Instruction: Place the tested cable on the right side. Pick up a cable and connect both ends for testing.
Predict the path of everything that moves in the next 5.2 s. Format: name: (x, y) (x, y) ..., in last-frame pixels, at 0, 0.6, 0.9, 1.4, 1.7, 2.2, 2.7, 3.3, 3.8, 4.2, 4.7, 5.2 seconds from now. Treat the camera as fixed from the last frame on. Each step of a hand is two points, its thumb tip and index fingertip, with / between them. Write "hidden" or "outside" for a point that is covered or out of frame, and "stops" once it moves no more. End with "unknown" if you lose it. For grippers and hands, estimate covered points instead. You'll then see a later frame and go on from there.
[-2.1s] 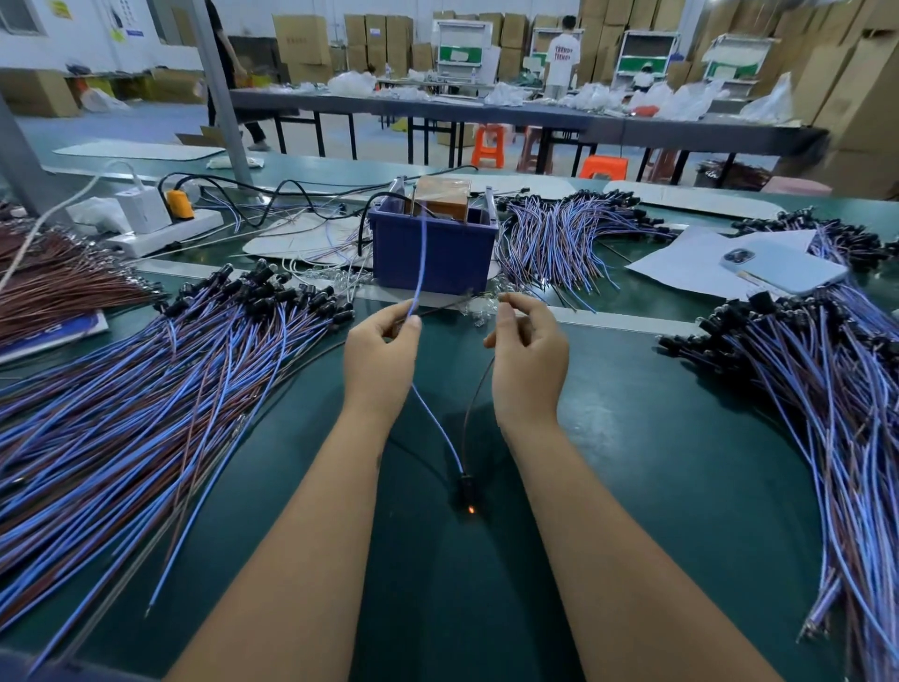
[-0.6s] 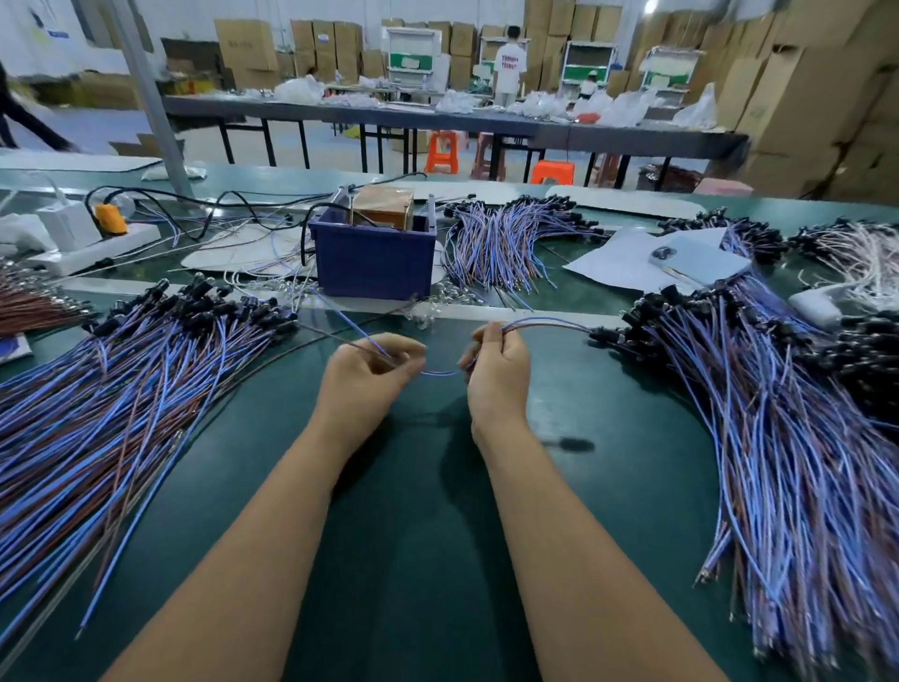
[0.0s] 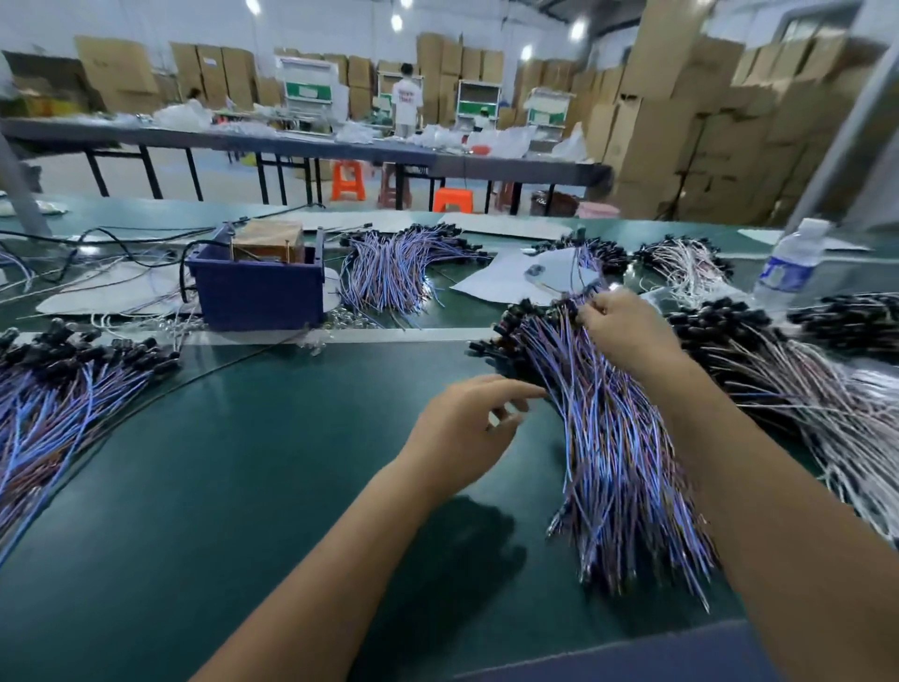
blue and brown cable with bulb socket: hidden hidden hidden hidden (229, 341) (289, 361) (248, 364) (298, 396) (267, 397) (246, 389) (249, 391) (239, 393)
left hand: (512, 411)/(543, 389) (272, 428)/(284, 424) (128, 414)/(95, 386) (93, 388)/(89, 396) (228, 345)/(238, 343) (276, 368)/(285, 355) (215, 343)/(242, 348) (300, 383)/(316, 389) (269, 354)/(288, 355) (244, 351)/(261, 332) (249, 359)/(273, 344) (231, 358)/(250, 347)
right hand: (584, 305)/(589, 331) (283, 388)/(304, 365) (257, 415)/(275, 403) (251, 414)/(272, 398) (271, 389)/(271, 397) (315, 344)/(304, 333) (254, 401)/(235, 388) (301, 356)/(290, 371) (313, 344)/(306, 351) (314, 342)/(302, 339) stops

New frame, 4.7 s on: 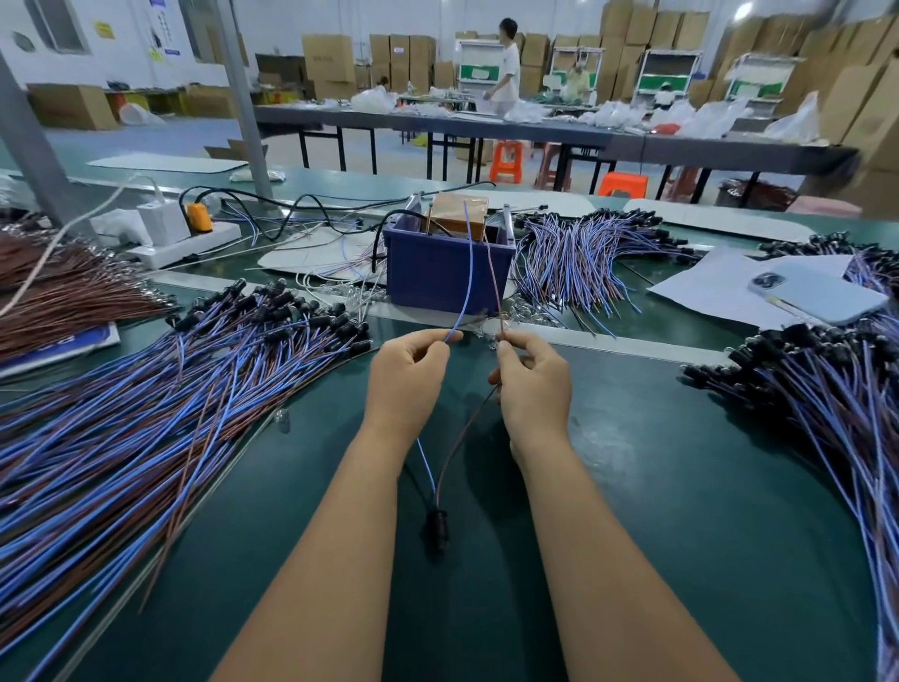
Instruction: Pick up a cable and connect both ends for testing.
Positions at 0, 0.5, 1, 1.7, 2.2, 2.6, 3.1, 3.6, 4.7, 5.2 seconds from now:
blue and brown cable with bulb socket: (428, 380) (417, 380) (421, 381) (446, 377) (429, 382) (477, 338) (663, 413) outside hidden hidden
left hand: (435, 346)/(463, 334) (414, 340)/(434, 331) (421, 339)/(439, 330) (452, 338)/(472, 350) (427, 309)/(423, 316) (420, 309)/(419, 311) (657, 429)/(671, 423) outside (333, 370)/(329, 364) (345, 337)/(324, 314)
right hand: (506, 342)/(495, 333) (506, 342)/(496, 330) (504, 341)/(495, 332) (463, 344)/(464, 332) (415, 386)/(427, 334) (501, 332)/(488, 322) (706, 335)/(681, 338) outside (471, 377)/(461, 376) (465, 378)/(454, 380)

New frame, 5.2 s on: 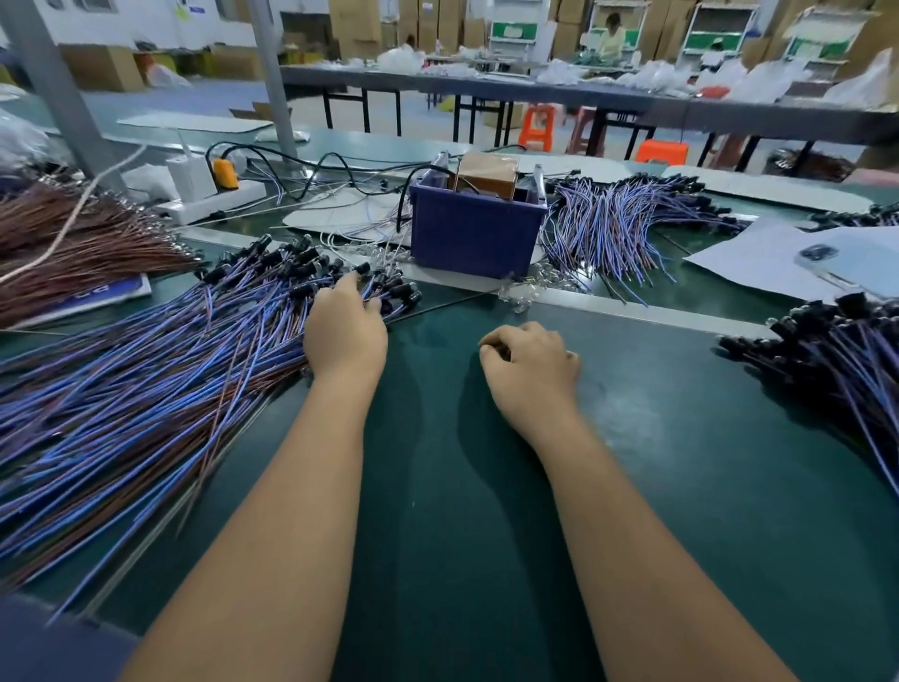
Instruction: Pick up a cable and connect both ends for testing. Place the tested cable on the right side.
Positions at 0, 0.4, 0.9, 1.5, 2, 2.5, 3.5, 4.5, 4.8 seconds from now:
blue and brown cable with bulb socket: hidden (318, 308) (550, 313) (489, 327) (492, 330) (465, 358) (443, 361) stops
left hand: (369, 295)/(348, 271) (376, 263)/(384, 265) (564, 349)/(573, 402) (487, 296)/(499, 299) (478, 307)/(495, 313) (462, 298)/(478, 298) (423, 290)/(437, 285) stops
right hand: (488, 340)/(478, 342) (498, 331)/(479, 333) (568, 302)/(544, 295) (482, 331)/(468, 329) (496, 316)/(485, 319) (532, 311)/(526, 302) (528, 309)/(515, 300) (502, 313)/(494, 300) (502, 314)/(494, 301)

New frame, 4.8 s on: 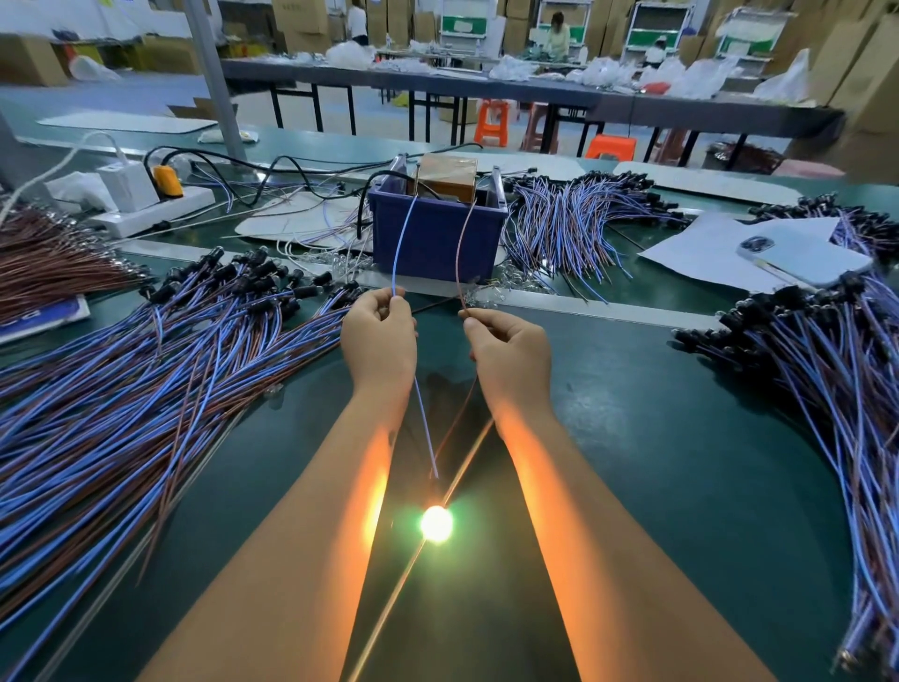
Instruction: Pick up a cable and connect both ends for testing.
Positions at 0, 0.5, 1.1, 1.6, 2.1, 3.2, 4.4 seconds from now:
blue and brown cable with bulb socket: (414, 377) (414, 375) (437, 339) (473, 311) (635, 407) hidden hidden
left hand: (392, 301)/(404, 294) (394, 297)/(408, 292) (421, 286)/(429, 291) (445, 305)/(448, 309) (621, 434)/(630, 439) (427, 336)/(434, 331) (536, 326)/(539, 379)
right hand: (470, 320)/(461, 307) (472, 317)/(463, 306) (455, 330)/(449, 316) (527, 296)/(498, 298) (633, 323)/(608, 343) (467, 346)/(478, 320) (505, 295)/(458, 307)

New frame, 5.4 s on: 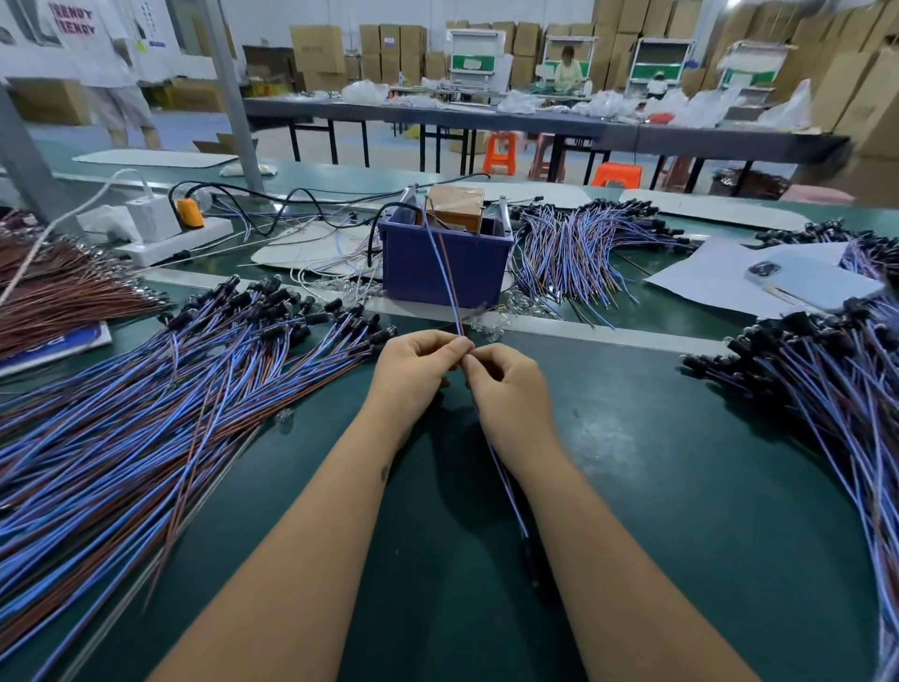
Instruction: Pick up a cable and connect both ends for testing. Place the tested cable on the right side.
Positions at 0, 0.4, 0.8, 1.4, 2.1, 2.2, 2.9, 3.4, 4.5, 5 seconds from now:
blue and brown cable with bulb socket: (469, 377) (435, 383) (413, 397) (409, 395) (408, 396) (408, 398) (444, 385) (508, 355) hidden hidden
left hand: (464, 339)/(475, 347) (425, 329)/(440, 336) (416, 326)/(430, 329) (406, 327)/(421, 331) (405, 325)/(420, 327) (404, 325)/(420, 329) (441, 322)/(448, 330) (484, 365)/(482, 369) (629, 423)/(652, 405) (377, 362)/(365, 333)
right hand: (462, 355)/(453, 363) (497, 346)/(488, 354) (498, 346)/(490, 350) (490, 349)/(480, 358) (491, 348)/(478, 351) (491, 348)/(478, 353) (465, 365)/(448, 333) (552, 335)/(520, 335) (665, 377)/(674, 345) (487, 375)/(482, 372)

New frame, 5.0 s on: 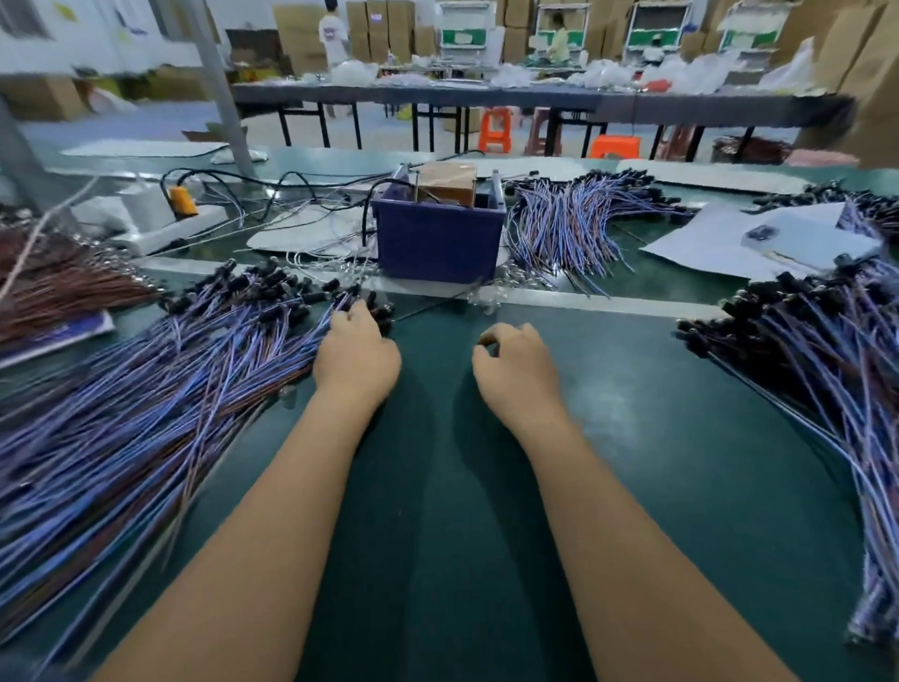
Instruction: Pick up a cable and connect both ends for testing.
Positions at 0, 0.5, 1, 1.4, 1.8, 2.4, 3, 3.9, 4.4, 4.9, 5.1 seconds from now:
blue and brown cable with bulb socket: hidden (302, 356) (483, 320) (497, 330) (477, 343) (466, 345) (430, 348) (424, 344) stops
left hand: (376, 339)/(362, 311) (370, 312)/(369, 297) (523, 333)/(525, 396) (456, 301)/(472, 333) (460, 308)/(453, 311) (458, 316)/(456, 309) (421, 314)/(423, 289) (408, 311)/(405, 290) stops
right hand: (484, 346)/(479, 344) (478, 342)/(463, 346) (515, 294)/(489, 302) (485, 319)/(482, 311) (462, 335)/(464, 328) (464, 333)/(461, 331) (510, 317)/(504, 305) stops

